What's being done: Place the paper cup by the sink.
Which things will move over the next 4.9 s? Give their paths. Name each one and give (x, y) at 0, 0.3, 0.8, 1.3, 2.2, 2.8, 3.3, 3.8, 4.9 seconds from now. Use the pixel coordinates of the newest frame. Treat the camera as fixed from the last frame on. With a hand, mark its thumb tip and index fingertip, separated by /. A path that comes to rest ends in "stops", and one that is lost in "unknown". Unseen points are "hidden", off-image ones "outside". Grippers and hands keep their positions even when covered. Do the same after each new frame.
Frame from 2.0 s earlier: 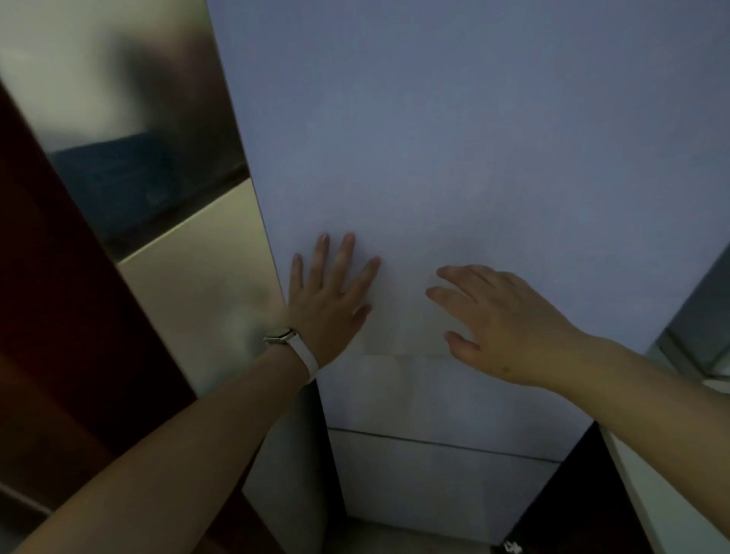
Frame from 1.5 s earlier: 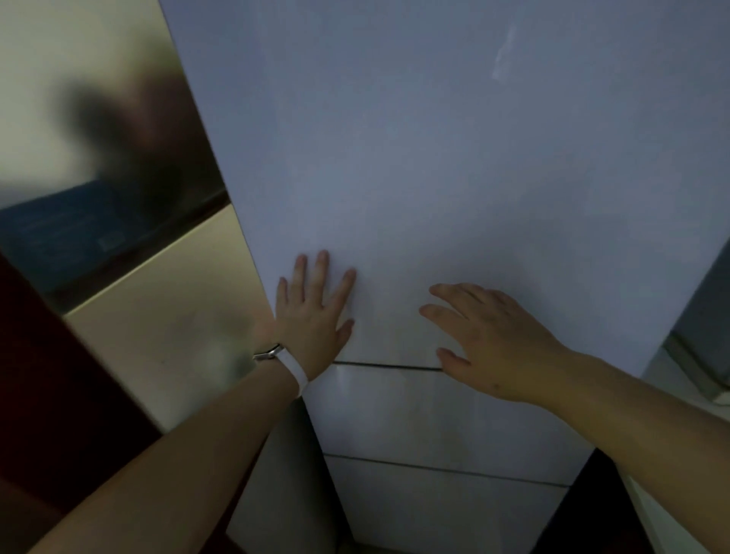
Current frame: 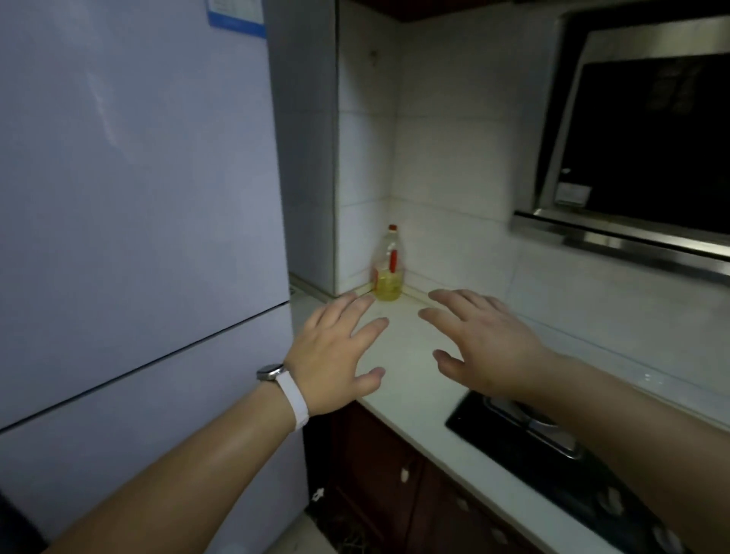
left hand: (381, 375)/(381, 324) (535, 402)/(536, 348) outside unknown
right hand: (436, 355)/(425, 314) (619, 412)/(601, 358) outside unknown

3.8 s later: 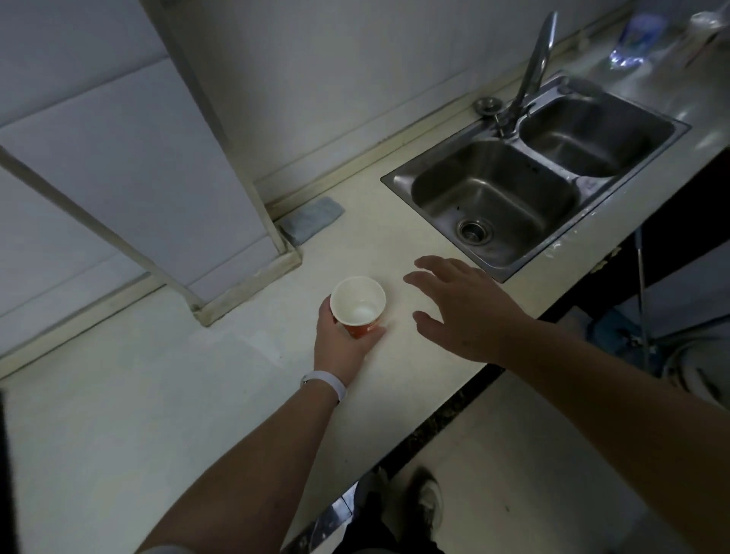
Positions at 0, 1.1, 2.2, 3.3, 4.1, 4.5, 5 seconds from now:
red paper cup with white interior: (358, 306) (390, 246) outside outside outside outside outside
left hand: (388, 325)/(343, 293) (413, 270)/(383, 220) outside outside outside outside outside
right hand: (413, 313)/(407, 275) (454, 282)/(459, 227) outside outside outside outside outside

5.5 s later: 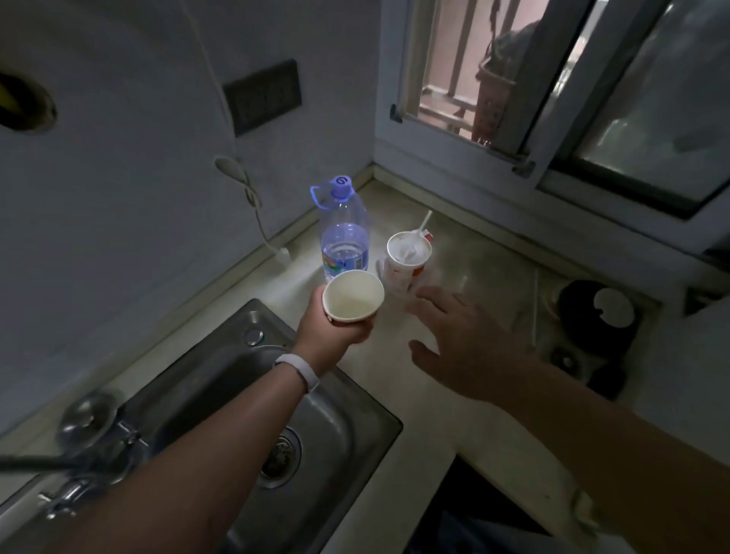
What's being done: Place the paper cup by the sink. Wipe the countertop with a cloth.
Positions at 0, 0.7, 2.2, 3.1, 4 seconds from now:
left hand: (371, 330)/(344, 291) (380, 327)/(354, 294) outside unknown
right hand: (413, 347)/(410, 313) (407, 334)/(405, 301) outside unknown

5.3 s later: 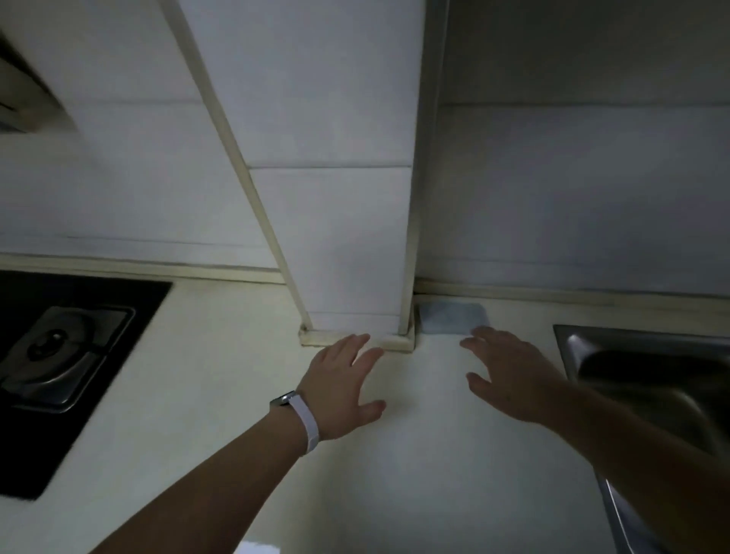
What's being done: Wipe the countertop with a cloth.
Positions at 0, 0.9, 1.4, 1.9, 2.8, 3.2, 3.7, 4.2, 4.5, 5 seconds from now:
folded blue-gray cloth: (453, 318) (447, 319) (448, 374) (447, 402) (358, 474) (257, 453) (206, 443) (252, 408) (339, 410) (502, 465)
left hand: (387, 403)/(380, 346) (417, 392)/(406, 356) (406, 404)/(392, 365) (391, 445)/(371, 403) (284, 474)/(285, 423) (197, 468)/(206, 422) (150, 462)/(160, 419) (180, 444)/(191, 411) (249, 439)/(256, 406) (393, 454)/(391, 417)
right hand: (465, 371)/(461, 335) (438, 334)/(436, 308) (432, 390)/(439, 359) (443, 408)/(424, 375) (340, 478)/(359, 438) (234, 460)/(261, 421) (181, 463)/(195, 418) (227, 413)/(241, 377) (315, 409)/(331, 373) (477, 459)/(494, 422)

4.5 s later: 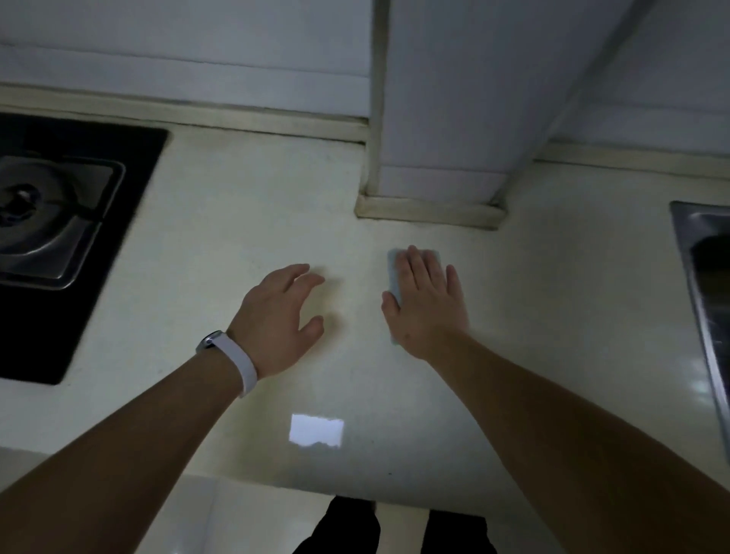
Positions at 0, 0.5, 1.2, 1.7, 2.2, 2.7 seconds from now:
folded blue-gray cloth: (415, 292) (610, 354) (633, 313) (621, 297) (605, 268) (569, 194)
left hand: (322, 321)/(316, 286) (504, 340)/(483, 301) (571, 344)/(532, 302) (621, 329)/(620, 289) (627, 302)/(601, 252) (574, 225)/(555, 182)
right hand: (388, 291)/(404, 250) (582, 346)/(602, 308) (613, 312)/(614, 266) (611, 336)/(618, 297) (618, 304)/(600, 273) (587, 214)/(569, 176)

